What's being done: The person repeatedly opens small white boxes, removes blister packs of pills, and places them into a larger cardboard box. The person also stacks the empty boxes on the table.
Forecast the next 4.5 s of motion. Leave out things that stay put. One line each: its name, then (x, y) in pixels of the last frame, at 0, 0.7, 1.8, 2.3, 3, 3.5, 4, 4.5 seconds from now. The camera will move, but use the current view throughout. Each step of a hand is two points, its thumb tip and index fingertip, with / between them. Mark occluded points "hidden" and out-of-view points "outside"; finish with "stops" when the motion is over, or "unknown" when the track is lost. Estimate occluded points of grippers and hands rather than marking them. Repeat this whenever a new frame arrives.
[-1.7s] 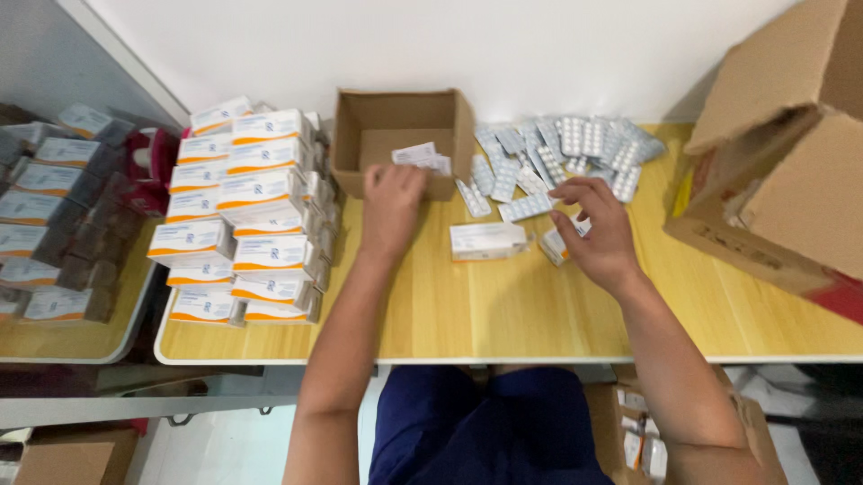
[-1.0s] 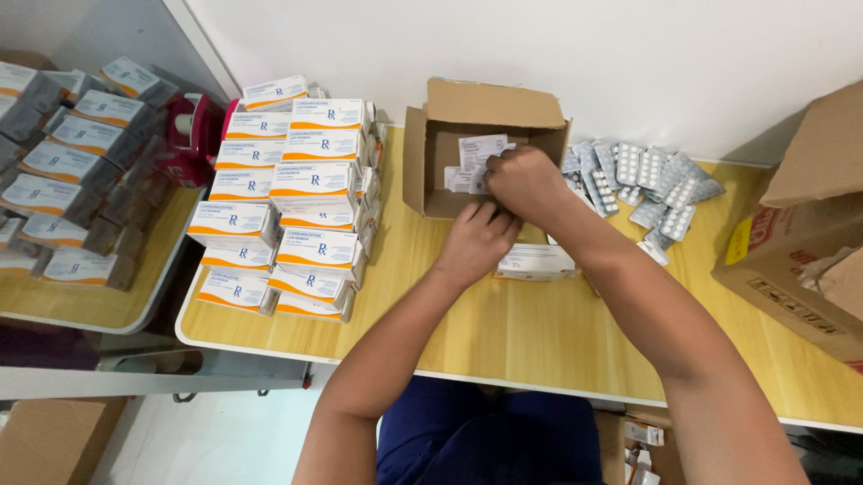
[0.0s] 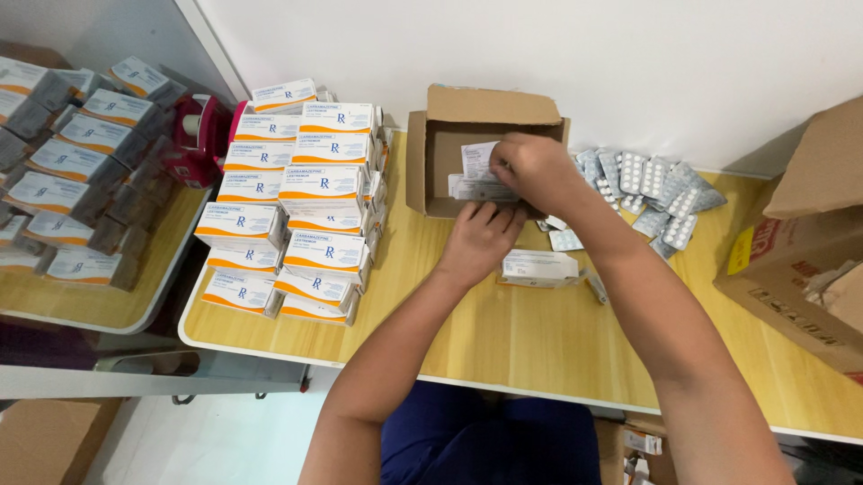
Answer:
small open brown cardboard box: (485, 155) (490, 158) (516, 160) stops
folded white paper leaflet: hidden (489, 175) (574, 180) (629, 183) (583, 226) (581, 224) (566, 239) (558, 249)
white and orange medicine box: (539, 268) (539, 268) (539, 268) (556, 257) (570, 271) (561, 263) (553, 253) (566, 265)
left hand: (507, 230)/(519, 209) (508, 235)/(521, 217) (534, 191)/(541, 179) (556, 279)/(571, 243) (553, 263)/(566, 271) (545, 262)/(561, 252) (533, 256)/(553, 261) (545, 263)/(564, 272)
right hand: (501, 168)/(501, 166) (497, 187)/(475, 181) (597, 188)/(604, 190) (654, 192)/(660, 198) (613, 226)/(618, 226) (608, 234)/(619, 231) (588, 250)/(593, 246) (560, 252)/(574, 233)

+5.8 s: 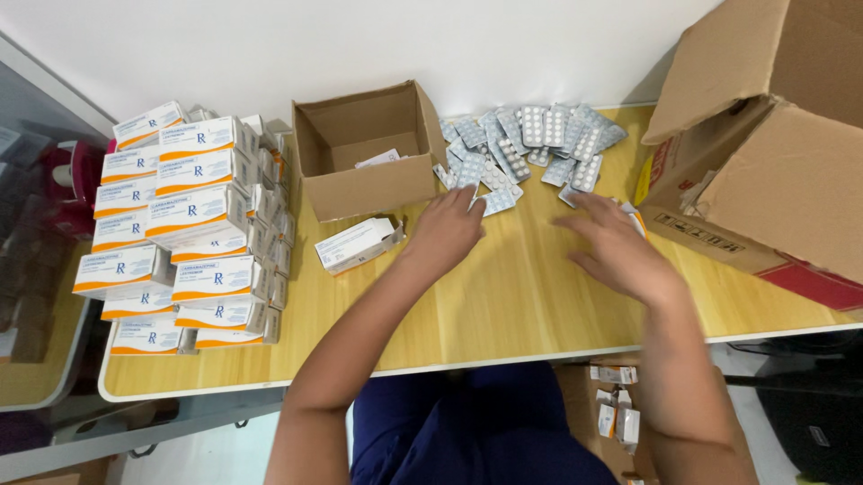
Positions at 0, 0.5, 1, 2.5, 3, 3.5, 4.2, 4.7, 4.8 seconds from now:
white and orange medicine box: (630, 222) (635, 247) stops
stack of silver blister packs: (475, 202) (451, 182) (448, 179) (443, 190) (436, 183) (440, 186) (444, 187) (447, 191) (448, 193)
left hand: (475, 228)/(478, 203) (465, 178)/(438, 160) (448, 166)/(446, 147) (450, 171)/(446, 165) (452, 171)/(438, 166) (449, 171)/(447, 171) (456, 178)/(445, 162) (458, 173)/(448, 163) (464, 181)/(449, 166)
right hand: (573, 258)/(557, 222) (477, 189)/(480, 183) (523, 169)/(531, 161) (469, 198)/(473, 196) (468, 161)/(468, 157) (470, 145)/(477, 133) (549, 130)/(566, 121) (460, 201)/(462, 196) (461, 202)/(462, 199)

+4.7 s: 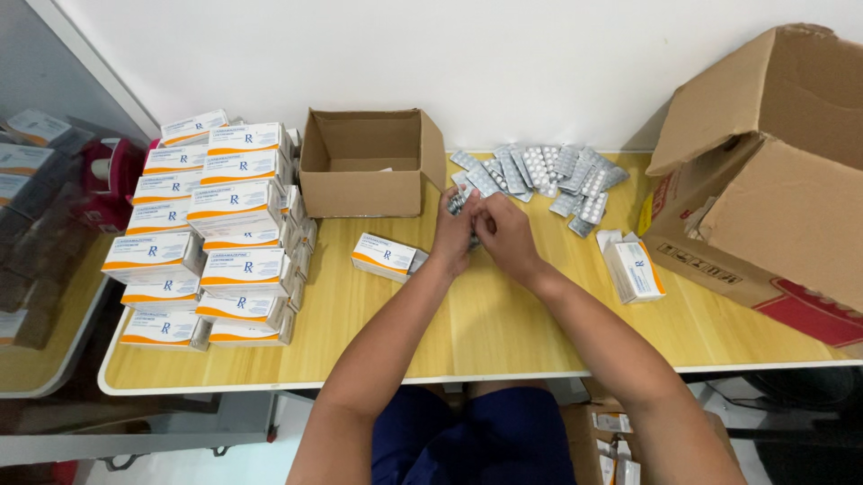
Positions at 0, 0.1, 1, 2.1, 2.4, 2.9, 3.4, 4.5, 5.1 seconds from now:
stack of silver blister packs: (462, 209) (464, 211) (462, 208) (460, 195) (457, 200) (461, 205) (473, 204) (489, 228) (494, 220)
left hand: (474, 194)/(463, 186) (478, 202)/(463, 190) (483, 201)/(458, 182) (485, 195)/(455, 161) (478, 202)/(459, 172) (484, 191)/(458, 176) (501, 203)/(479, 178) (497, 195)/(495, 203) (509, 215)/(509, 213)
right hand: (476, 217)/(478, 212) (477, 218)/(478, 215) (531, 180)/(541, 176) (499, 196)/(493, 207) (523, 186)/(531, 168) (538, 172)/(537, 174) (497, 254)/(504, 166) (475, 266)/(483, 189) (491, 269)/(498, 176)

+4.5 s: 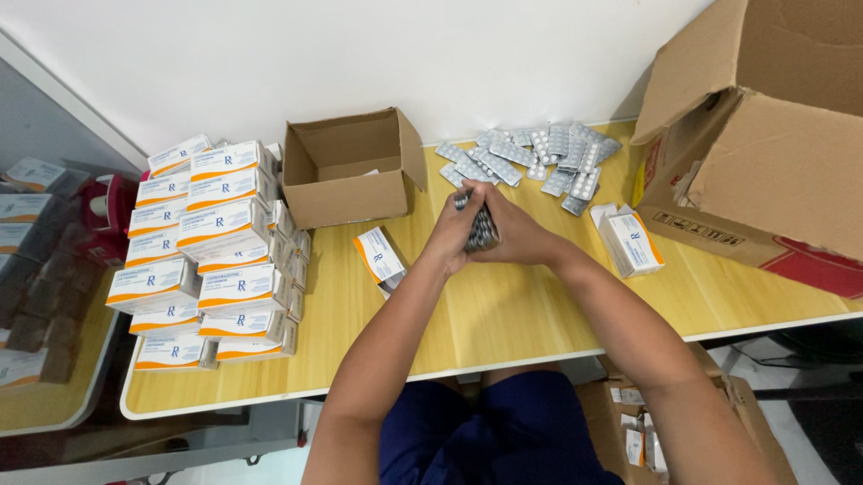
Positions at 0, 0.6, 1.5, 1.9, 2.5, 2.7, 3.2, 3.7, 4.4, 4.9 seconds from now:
stack of silver blister packs: (477, 221) (481, 212) (467, 197) (463, 196) (466, 197) (465, 197) (468, 198) (470, 200) (466, 211) (475, 211)
left hand: (480, 187)/(482, 194) (495, 206)/(497, 203) (479, 193)/(470, 186) (476, 191)/(468, 185) (478, 192)/(471, 189) (478, 191)/(471, 190) (477, 190)/(471, 190) (476, 190)/(475, 189) (470, 189)/(465, 176) (485, 226)/(471, 185)
right hand: (466, 261)/(466, 183) (483, 262)/(478, 168) (490, 203)/(489, 191) (479, 216)/(480, 193) (475, 222)/(482, 193) (477, 216)/(482, 193) (471, 226)/(483, 191) (467, 228)/(480, 192) (461, 233)/(475, 193) (473, 232)/(483, 205)

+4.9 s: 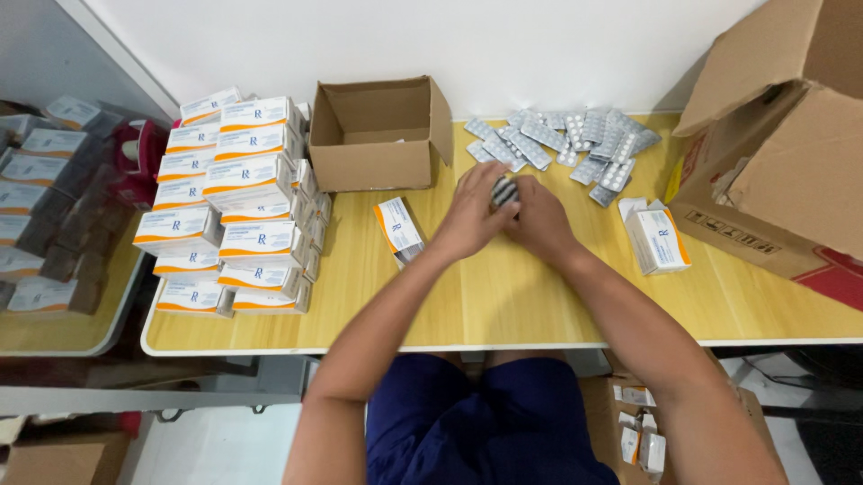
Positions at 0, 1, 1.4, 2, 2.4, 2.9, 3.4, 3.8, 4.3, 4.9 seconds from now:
white and orange medicine box: (399, 229) (455, 217) (461, 217) (456, 220) (445, 205) (443, 204) (445, 207) (444, 207) (453, 214) (490, 189)
stack of silver blister packs: (503, 193) (502, 193) (509, 184) (520, 174) (486, 210) (487, 211) (486, 212) (486, 212) (484, 218) (492, 182)
left hand: (512, 209)/(502, 165) (462, 238)/(459, 195) (469, 237)/(461, 197) (469, 222)/(453, 203) (454, 197)/(444, 187) (451, 196)/(448, 190) (455, 201)/(449, 191) (454, 203)/(445, 190) (464, 209)/(452, 193) (505, 203)/(483, 178)
right hand: (498, 213)/(511, 188) (495, 209)/(512, 187) (502, 198)/(522, 173) (519, 179)/(513, 179) (496, 208)/(485, 215) (491, 213)/(480, 203) (490, 212)/(483, 201) (487, 213)/(487, 203) (485, 216)/(483, 212) (574, 144)/(555, 142)

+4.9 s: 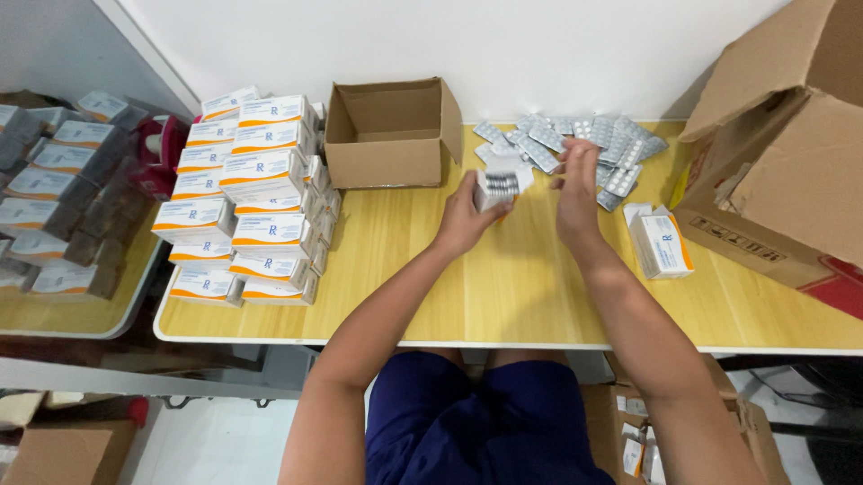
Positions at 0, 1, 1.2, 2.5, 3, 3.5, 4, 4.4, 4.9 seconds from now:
stack of silver blister packs: (500, 183) (496, 199) (496, 202) (493, 205) stops
left hand: (513, 203)/(492, 179) (503, 196)/(497, 181) (486, 179)/(495, 184) (482, 184)/(492, 185) (486, 195)/(490, 187) (485, 198)/(493, 189) (484, 199)/(492, 188) (487, 202)/(493, 190) (491, 204)/(489, 191)
right hand: (582, 148)/(563, 146) (509, 193)/(505, 183) (505, 196)/(504, 186) (499, 199)/(501, 187) stops

